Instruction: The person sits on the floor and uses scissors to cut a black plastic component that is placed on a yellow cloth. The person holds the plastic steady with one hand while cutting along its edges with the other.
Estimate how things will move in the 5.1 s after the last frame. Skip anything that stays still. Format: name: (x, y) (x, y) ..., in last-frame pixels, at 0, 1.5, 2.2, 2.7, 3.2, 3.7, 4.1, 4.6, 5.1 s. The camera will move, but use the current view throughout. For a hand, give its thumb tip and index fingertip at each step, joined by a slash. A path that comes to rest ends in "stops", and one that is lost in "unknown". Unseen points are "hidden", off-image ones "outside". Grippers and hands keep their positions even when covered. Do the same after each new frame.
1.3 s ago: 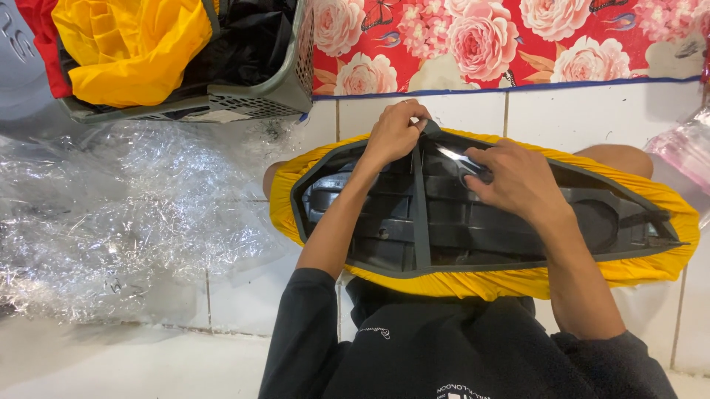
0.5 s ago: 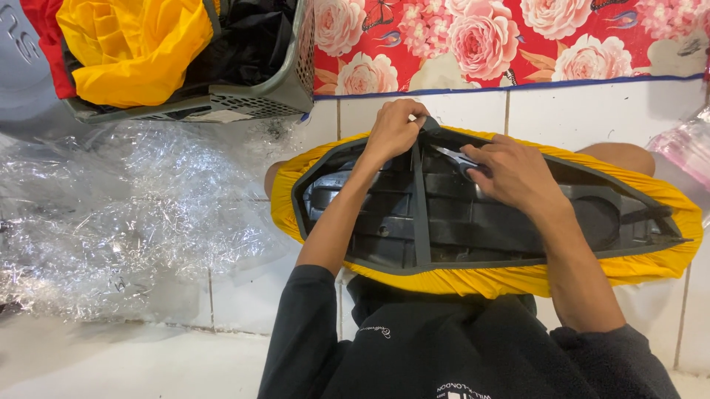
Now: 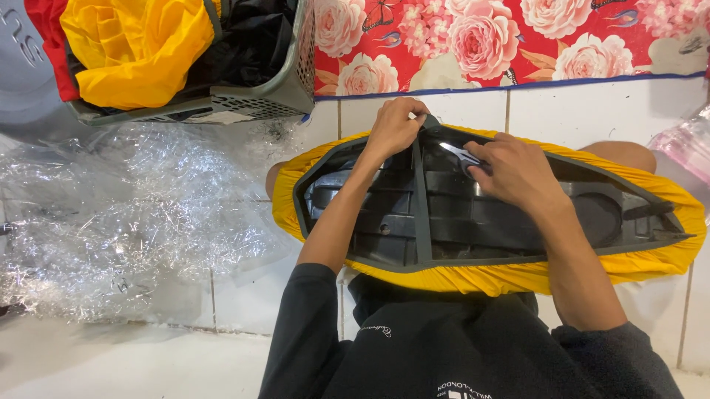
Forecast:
black-handled scissors: (465, 156) (454, 163) (453, 150) (447, 142) (435, 159) (438, 162) (433, 160) (459, 152) (445, 156)
right hand: (472, 168)/(469, 147) (456, 173)/(456, 163) (462, 144)/(447, 161) (443, 149)/(448, 134) (448, 156)/(429, 142) (449, 161)/(435, 151) (443, 161)/(430, 149) (455, 166)/(447, 161) (449, 157)/(436, 174)

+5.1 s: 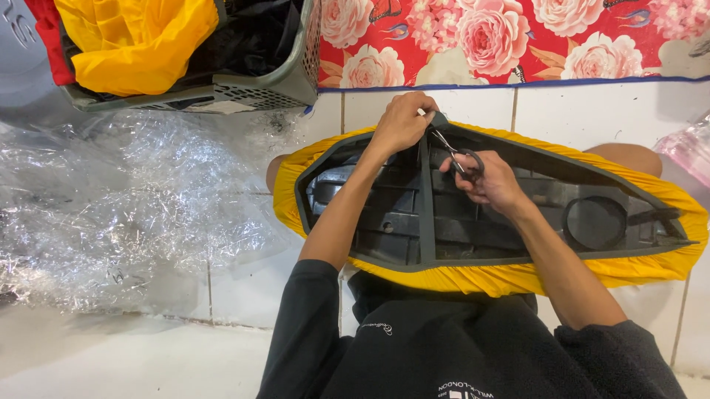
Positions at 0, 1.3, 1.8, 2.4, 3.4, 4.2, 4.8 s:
right hand: (458, 154)/(444, 171) (450, 160)/(442, 171) (449, 165)/(444, 173) (470, 160)/(455, 170) (457, 156)/(455, 176) stops

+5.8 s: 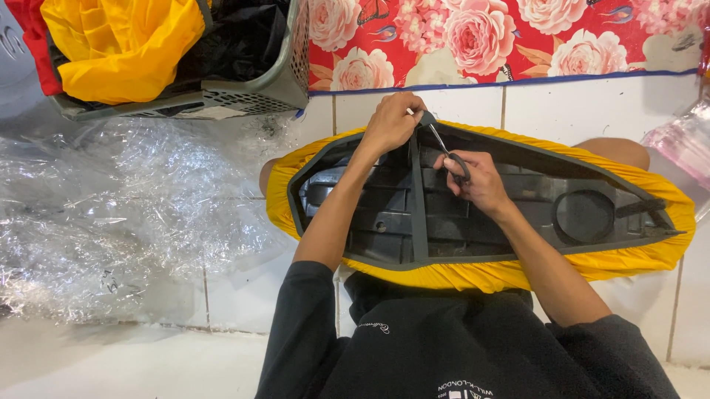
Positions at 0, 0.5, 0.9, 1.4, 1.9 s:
black-handled scissors: (447, 153) (447, 157) (445, 156) (447, 158) (459, 143)
right hand: (446, 158)/(437, 170) (444, 162)/(438, 175) (440, 161)/(438, 176) (443, 169)/(449, 167) (460, 160)/(475, 133)

